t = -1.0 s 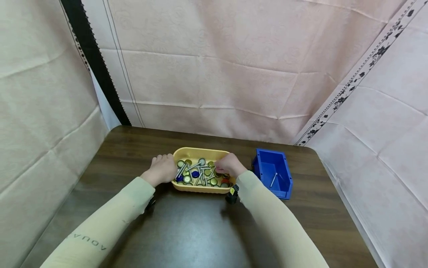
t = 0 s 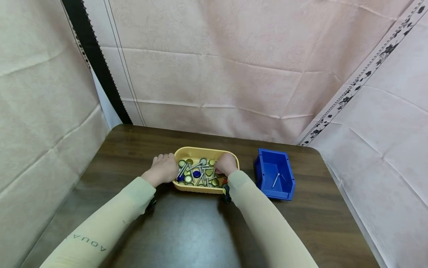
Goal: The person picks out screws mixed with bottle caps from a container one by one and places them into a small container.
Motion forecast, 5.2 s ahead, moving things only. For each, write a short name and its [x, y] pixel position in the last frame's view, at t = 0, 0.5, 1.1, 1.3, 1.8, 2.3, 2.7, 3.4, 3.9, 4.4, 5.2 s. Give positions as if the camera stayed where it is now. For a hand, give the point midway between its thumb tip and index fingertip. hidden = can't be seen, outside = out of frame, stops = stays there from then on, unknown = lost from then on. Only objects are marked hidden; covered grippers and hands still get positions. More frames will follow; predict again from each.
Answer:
silver screw: [214, 170] [214, 169] [214, 167] [215, 164] [221, 160] [231, 158] [247, 154] [270, 159] [269, 168] [266, 173] [266, 176]
right hand: [216, 166] [214, 166] [213, 164] [213, 162] [219, 158] [229, 155] [245, 152] [268, 157] [267, 166] [265, 173] [266, 174]

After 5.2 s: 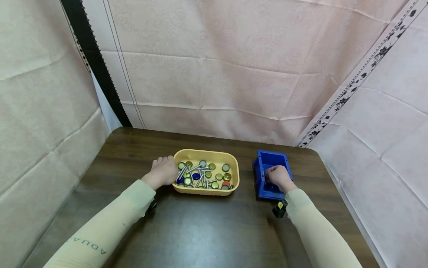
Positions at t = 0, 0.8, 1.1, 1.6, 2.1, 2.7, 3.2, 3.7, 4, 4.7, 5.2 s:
short silver screw: [207, 185] [207, 185] [207, 185] [207, 185] [207, 185] [207, 184] [207, 184] [208, 183] [211, 176] [219, 167] [229, 163]
right hand: [265, 175] [256, 152] [242, 151] [219, 163] [207, 179] [205, 184] [208, 184] [209, 181] [209, 173] [217, 162] [228, 157]

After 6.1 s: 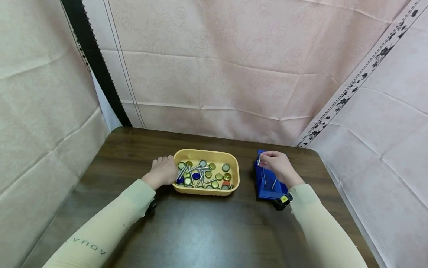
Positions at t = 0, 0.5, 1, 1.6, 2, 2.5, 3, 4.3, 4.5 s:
short silver screw: [259, 161] [268, 168] [267, 176] [268, 180] stops
right hand: [259, 156] [267, 165] [265, 173] [266, 172] [267, 160] [243, 152] [218, 160] [199, 180] [198, 180]

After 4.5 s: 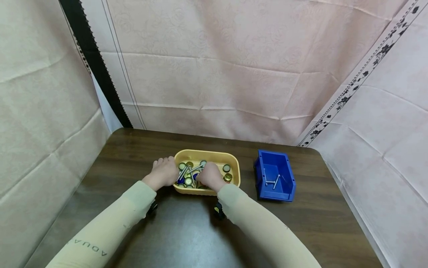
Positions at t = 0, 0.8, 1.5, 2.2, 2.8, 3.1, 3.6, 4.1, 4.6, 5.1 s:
long silver screw: [198, 182] [198, 181] [203, 177] [208, 173] [214, 169] [220, 167] [232, 163] [245, 160] [264, 160] [269, 166]
right hand: [198, 180] [199, 179] [201, 174] [207, 169] [212, 166] [218, 164] [230, 160] [244, 157] [262, 156] [268, 162]

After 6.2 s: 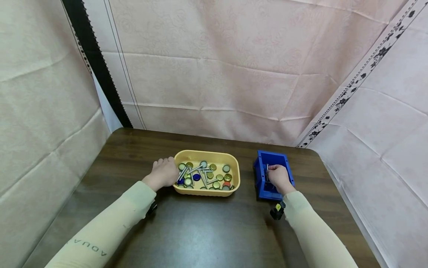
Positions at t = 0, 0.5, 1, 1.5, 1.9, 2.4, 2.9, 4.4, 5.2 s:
long silver screw: [204, 179] [204, 179] [204, 179] [204, 179] [204, 179] [204, 179] [203, 179] [203, 175] [210, 170]
right hand: [266, 170] [268, 168] [265, 152] [230, 150] [204, 166] [198, 176] [201, 175] [201, 176] [207, 169]

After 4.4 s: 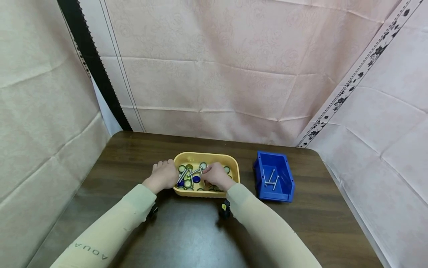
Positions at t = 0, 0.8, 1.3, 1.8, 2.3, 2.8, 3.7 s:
long silver screw: [203, 176] [210, 171] [211, 171] [216, 168] [227, 165] [246, 163] [269, 170]
right hand: [201, 178] [207, 170] [208, 170] [214, 166] [225, 164] [244, 161] [267, 167]

